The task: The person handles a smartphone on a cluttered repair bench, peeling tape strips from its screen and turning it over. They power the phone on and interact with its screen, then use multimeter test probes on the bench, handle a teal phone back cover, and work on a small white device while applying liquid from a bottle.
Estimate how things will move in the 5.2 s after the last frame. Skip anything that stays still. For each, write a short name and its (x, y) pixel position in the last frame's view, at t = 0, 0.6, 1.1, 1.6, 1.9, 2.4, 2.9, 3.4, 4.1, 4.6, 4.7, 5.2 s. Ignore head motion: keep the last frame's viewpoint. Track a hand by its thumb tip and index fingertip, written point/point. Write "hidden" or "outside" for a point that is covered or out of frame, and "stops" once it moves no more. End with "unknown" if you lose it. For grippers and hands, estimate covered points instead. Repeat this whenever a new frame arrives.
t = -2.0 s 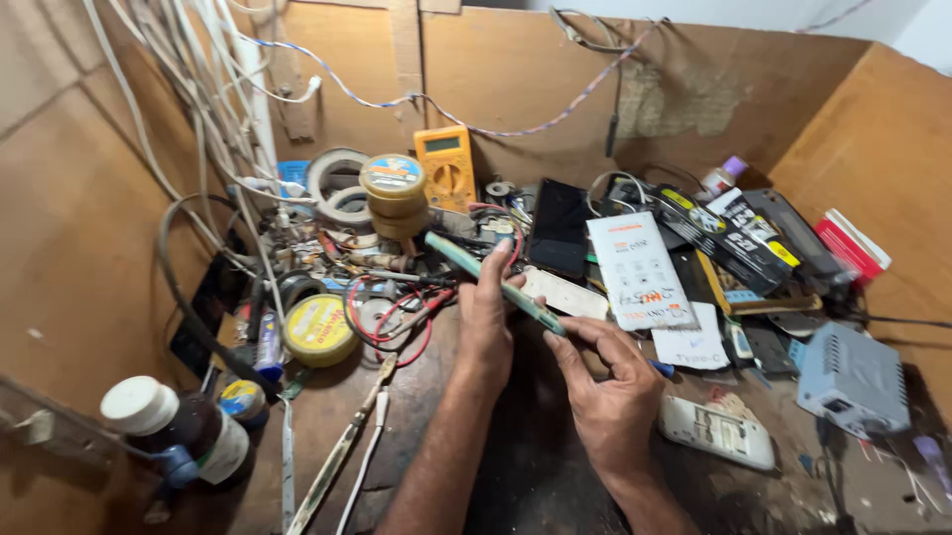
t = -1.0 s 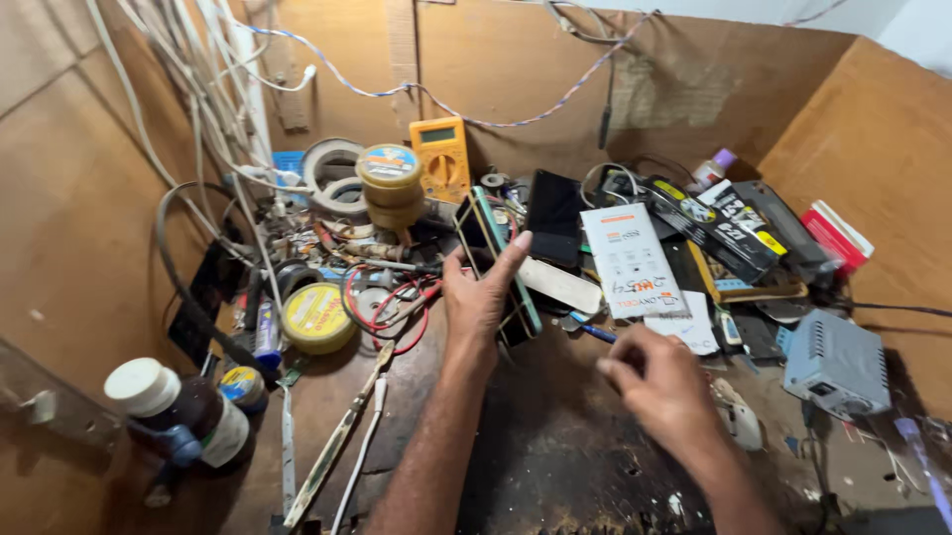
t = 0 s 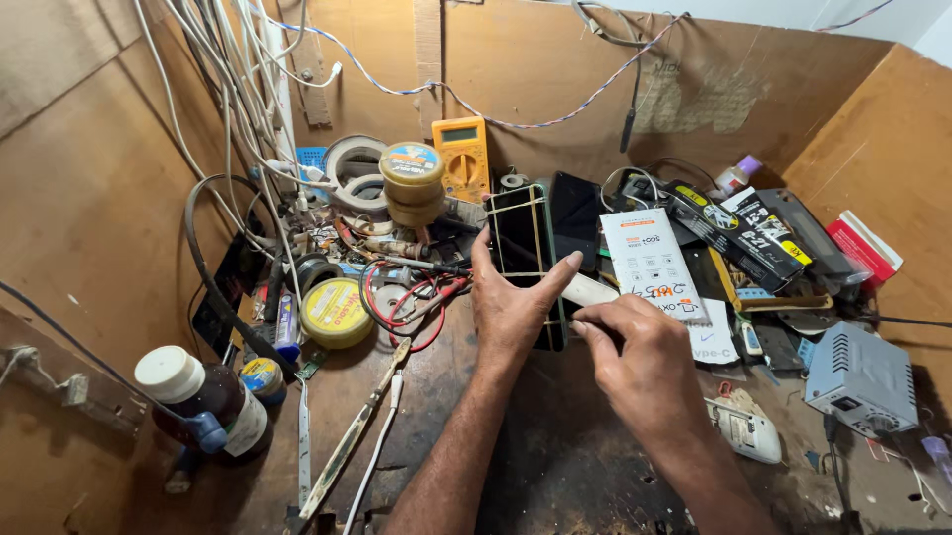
teal smartphone wrapped in bands: (525, 267) (508, 264) (499, 266) (518, 265) (530, 267) (534, 269) (535, 271) (514, 272) (511, 282) (507, 265) (509, 262) (553, 262)
left hand: (573, 260)/(487, 228) (538, 243)/(494, 235) (519, 241)/(484, 238) (536, 242)/(514, 238) (558, 251)/(529, 243) (565, 254)/(532, 240) (560, 251)/(532, 247) (541, 246)/(510, 249) (536, 261)/(491, 266) (537, 245)/(518, 234) (532, 240)/(517, 238) (471, 210)/(513, 254)
right hand: (579, 326)/(581, 313) (551, 342)/(562, 315) (554, 334)/(560, 307) (549, 350)/(565, 299) (558, 352)/(571, 312) (559, 356)/(575, 323) (567, 350)/(581, 316) (571, 318)/(564, 293) (567, 331)/(570, 316) (565, 318)/(563, 305) (569, 314)/(563, 305) (630, 285)/(605, 282)

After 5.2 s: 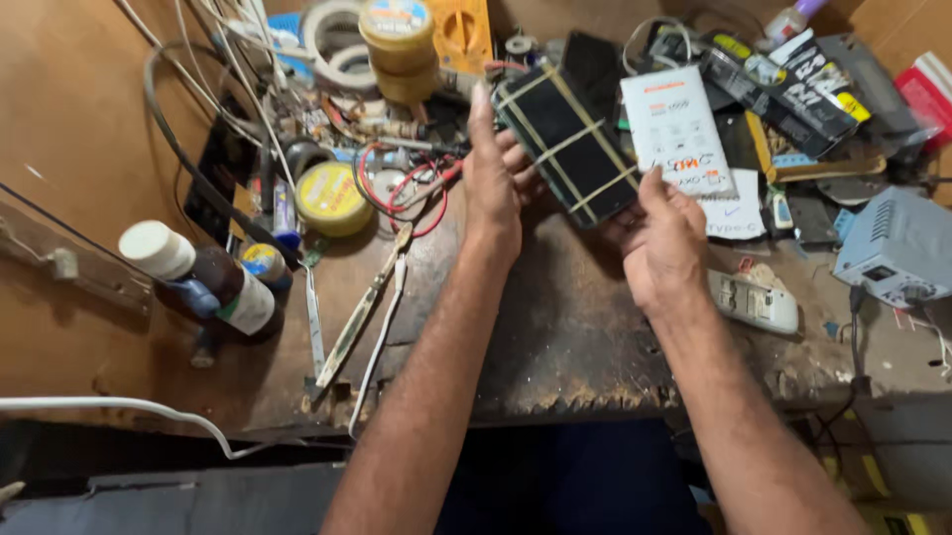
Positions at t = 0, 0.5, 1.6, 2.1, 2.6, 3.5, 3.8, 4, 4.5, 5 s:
teal smartphone wrapped in bands: (567, 144) (515, 189) (513, 174) (533, 194) (536, 199) (543, 195) (550, 193) (552, 193) (546, 198) (541, 201)
left hand: (473, 86)/(522, 136) (430, 119)/(470, 120) (419, 108)/(471, 97) (420, 124)/(531, 96) (459, 120)/(537, 100) (465, 130)/(521, 127) (477, 135)/(525, 130) (481, 136)/(531, 126) (462, 132)/(522, 111) (463, 137)/(527, 113)
right hand: (651, 166)/(625, 166) (582, 198)/(590, 167) (602, 193)/(590, 173) (593, 199)/(583, 177) (594, 205)/(583, 182) (553, 237)/(590, 167) (546, 235)/(588, 175) (547, 231)/(598, 178) (564, 215)/(595, 181) (584, 201)/(580, 175)

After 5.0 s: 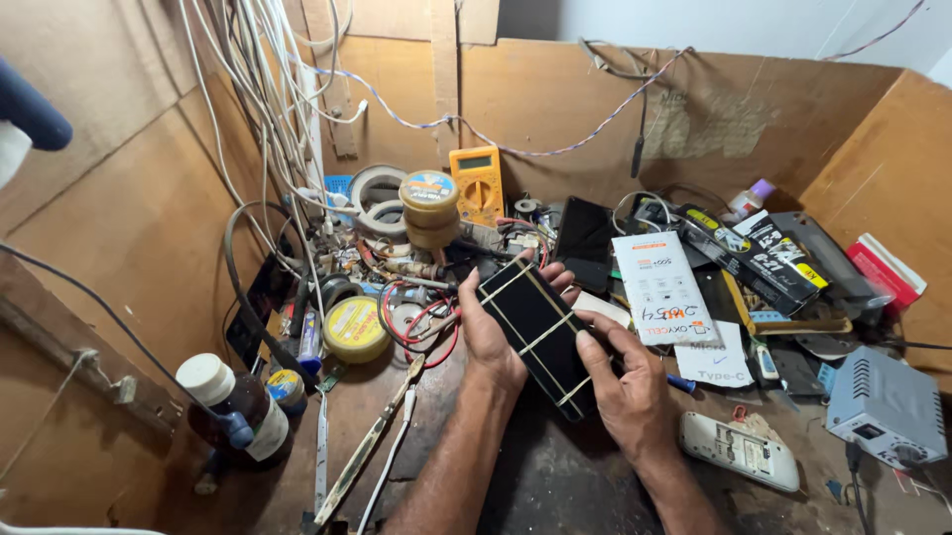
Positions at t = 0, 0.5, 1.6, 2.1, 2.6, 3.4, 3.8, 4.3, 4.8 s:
teal smartphone wrapped in bands: (543, 334) (530, 337) (817, 248) stops
small white keypad phone: (739, 450) (739, 450) (739, 450) (739, 450) (739, 450) (739, 450) (734, 447) (735, 439) (583, 331)
left hand: (473, 270)/(531, 254) (458, 284)/(509, 269) (466, 281)/(512, 278) (455, 265)/(501, 261) (520, 255)/(544, 270) (546, 303)/(541, 266) (557, 297)/(555, 273) (562, 296)/(558, 275) (579, 311)/(576, 292)
right hand: (583, 336)/(579, 311) (524, 395)/(570, 314) (790, 266)/(863, 256) (777, 242)/(875, 230) (629, 313)/(650, 288) (599, 325)/(609, 319) (703, 456)/(720, 412) (704, 456)/(744, 426) (578, 318)/(581, 298)

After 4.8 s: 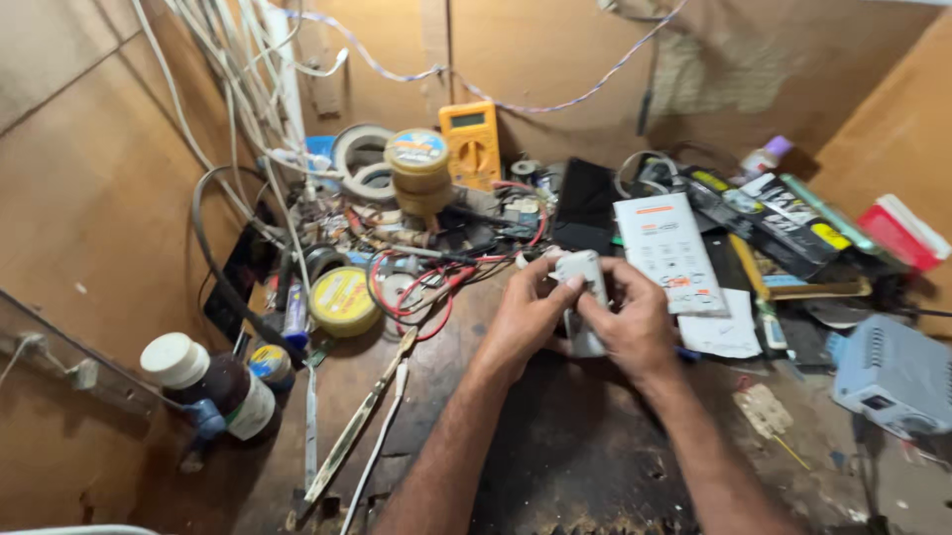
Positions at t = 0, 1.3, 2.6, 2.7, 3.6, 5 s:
small white keypad phone: (583, 303) (560, 274) (550, 296) (548, 310) (543, 317) (537, 311)
left hand: (580, 280)/(576, 260) (563, 256)/(541, 224) (557, 271)/(536, 236) (556, 282)/(538, 246) (544, 289)/(523, 248) (563, 334)/(526, 255)
right hand: (578, 287)/(581, 266) (581, 294)/(583, 289) (579, 320)/(573, 302) (580, 333)/(567, 311) (565, 315)/(565, 313) (557, 295)/(557, 295)

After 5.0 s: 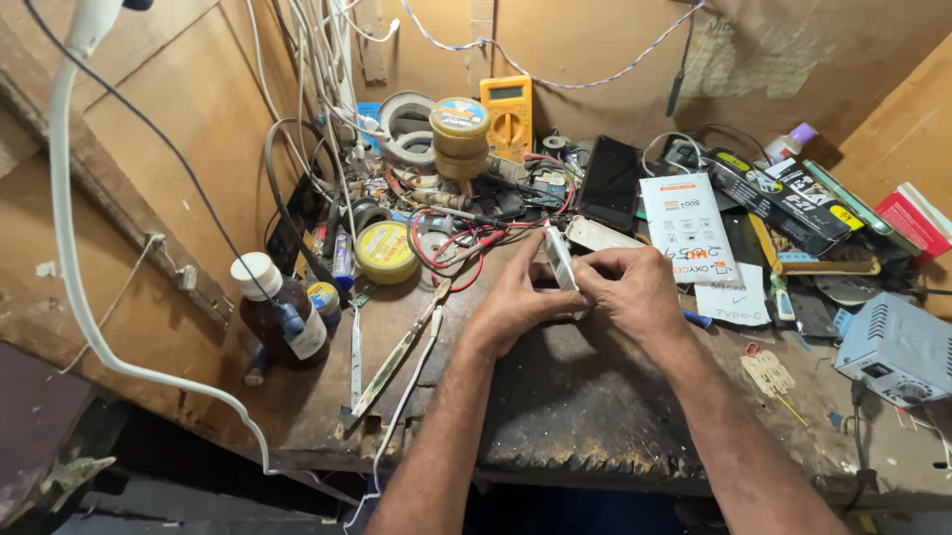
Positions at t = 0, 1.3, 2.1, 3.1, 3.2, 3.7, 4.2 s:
small white keypad phone: (562, 267) (569, 265) (572, 265) (527, 238) (527, 237) (536, 257) (543, 259)
left hand: (580, 303)/(548, 229) (586, 303)/(551, 223) (590, 305)/(550, 224) (545, 245)/(521, 213) (534, 240)/(512, 209) (544, 250)/(514, 215) (550, 249)/(525, 218)
right hand: (576, 266)/(576, 268) (585, 276)/(583, 279) (575, 240)/(582, 250) (668, 197)/(655, 204) (721, 210)/(706, 216) (612, 307)/(616, 292) (642, 257)/(646, 251)

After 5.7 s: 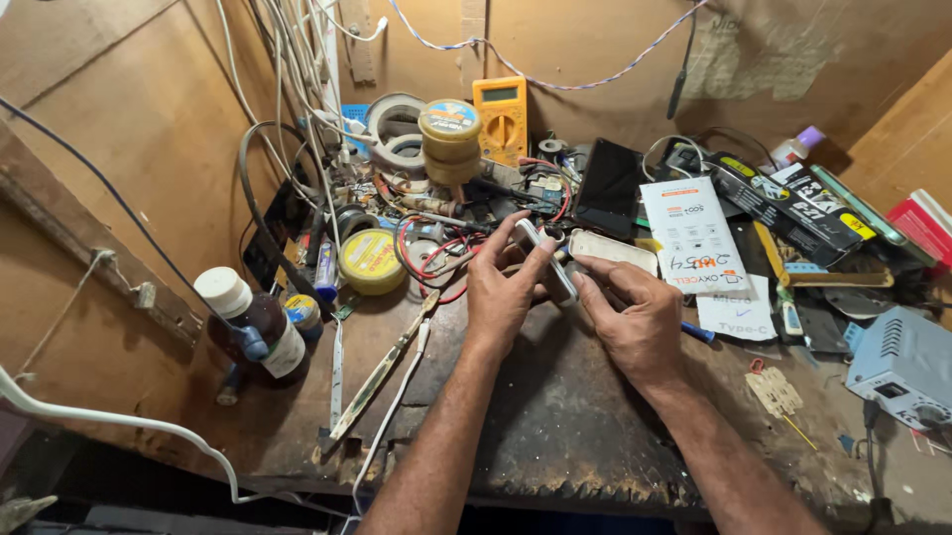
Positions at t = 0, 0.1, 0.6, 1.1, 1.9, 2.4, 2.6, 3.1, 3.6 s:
small white keypad phone: (546, 263) (547, 262) (548, 267) (550, 270) (545, 270) (549, 271) (553, 273) (557, 273) (557, 281)
left hand: (549, 244)/(531, 212) (551, 244)/(535, 211) (542, 242)/(536, 223) (545, 241)/(540, 224) (538, 243)/(534, 226) stops
right hand: (580, 280)/(584, 259) (578, 279)/(583, 256) (578, 280)/(576, 257) (576, 281)/(574, 254) (570, 288)/(566, 262) (565, 273)/(564, 254) (563, 270)/(562, 254) (571, 270)/(571, 255) (572, 276)/(577, 258)

